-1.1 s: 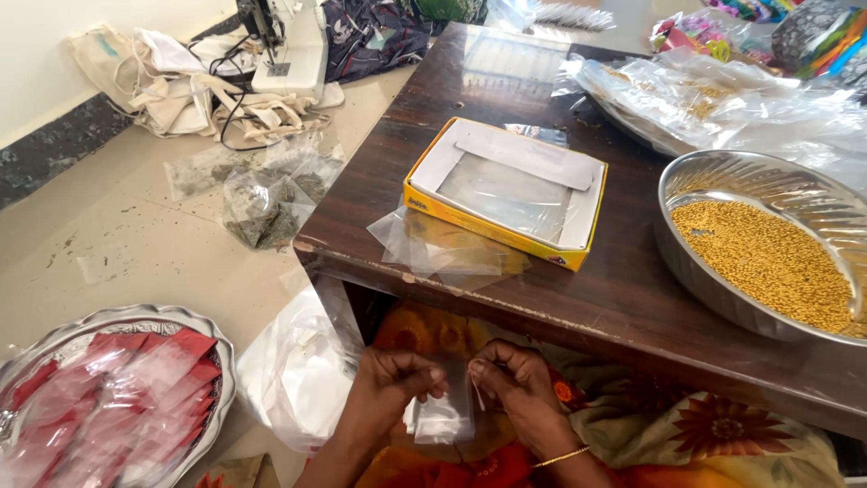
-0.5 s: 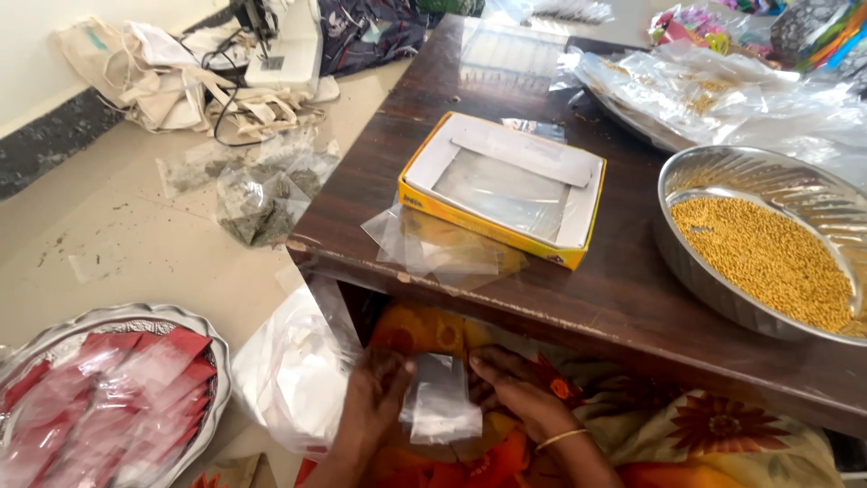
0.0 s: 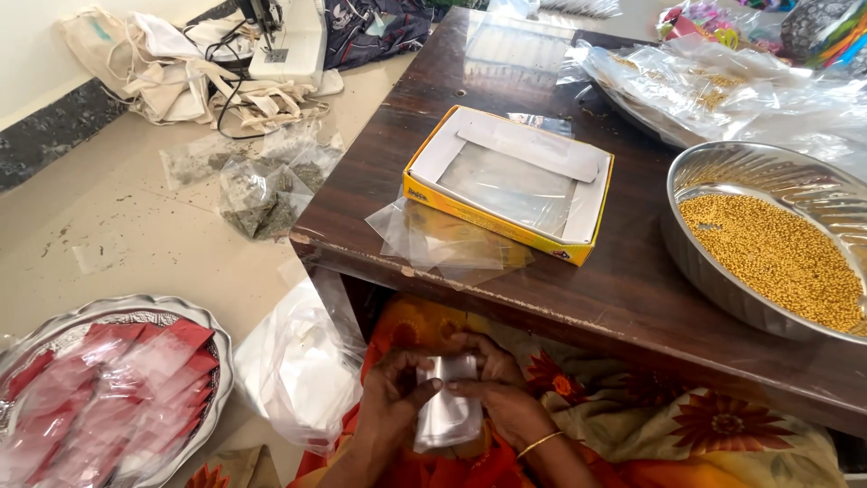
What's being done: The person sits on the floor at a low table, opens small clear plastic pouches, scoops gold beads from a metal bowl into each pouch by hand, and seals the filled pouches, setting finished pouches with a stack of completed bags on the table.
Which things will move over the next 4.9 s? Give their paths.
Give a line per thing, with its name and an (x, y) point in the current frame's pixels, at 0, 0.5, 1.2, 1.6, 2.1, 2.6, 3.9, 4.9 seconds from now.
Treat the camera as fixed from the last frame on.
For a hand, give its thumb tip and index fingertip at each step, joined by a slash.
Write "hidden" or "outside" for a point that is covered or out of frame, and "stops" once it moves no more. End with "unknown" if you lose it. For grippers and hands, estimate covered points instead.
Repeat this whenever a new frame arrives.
small clear plastic pouch: (448, 400) (438, 393) (462, 359) (461, 368) (452, 379) (457, 382) (431, 393) (462, 378)
left hand: (436, 383)/(428, 363) (424, 388)/(418, 354) (435, 398)/(423, 367) (436, 378)/(433, 375) (446, 382)/(443, 355) (445, 369)/(445, 355) (415, 359)/(424, 352) (431, 357)/(423, 342)
right hand: (449, 387)/(450, 338) (450, 391)/(447, 338) (477, 352)/(479, 333) (478, 353)/(468, 336) (456, 377)/(458, 338) (457, 377)/(455, 338) (452, 369)/(463, 328) (474, 347)/(471, 343)

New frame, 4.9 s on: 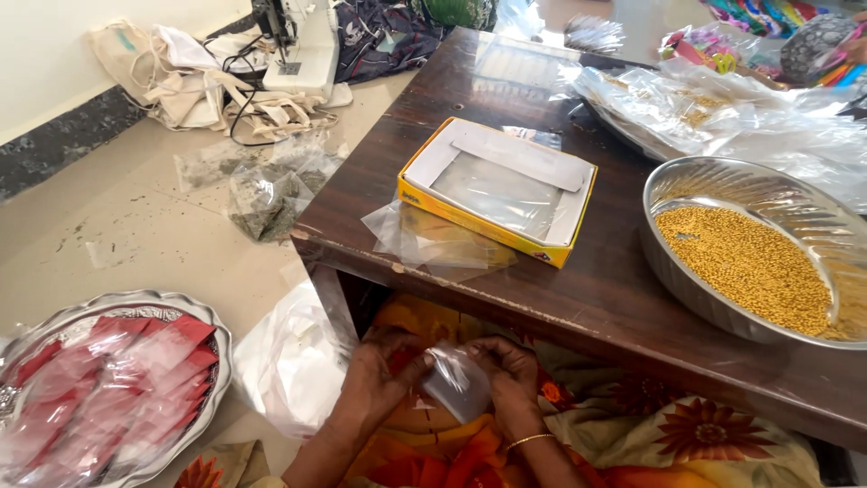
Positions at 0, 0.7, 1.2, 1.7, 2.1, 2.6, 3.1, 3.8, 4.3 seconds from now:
small clear plastic pouch: (457, 382) (461, 388) (461, 383) (457, 389) (465, 388) (430, 233) (721, 112) (689, 146) (739, 177)
handful of gold beads: hidden hidden hidden hidden hidden hidden hidden (754, 175) (788, 153)
left hand: (427, 359)/(420, 344) (457, 378)/(462, 375) (428, 341)/(430, 354) (449, 369)/(443, 373) (441, 384)/(440, 386) (313, 171)/(313, 164) (710, 76)/(758, 78) (689, 140)/(646, 110) (728, 137)/(748, 151)
right hand: (470, 353)/(467, 349) (479, 349)/(482, 373) (508, 332)/(486, 344) (468, 367)/(464, 368) (488, 383)/(490, 381) (745, 321)/(718, 282) (716, 282)/(683, 250) (757, 170)/(739, 171) (815, 128)/(784, 119)

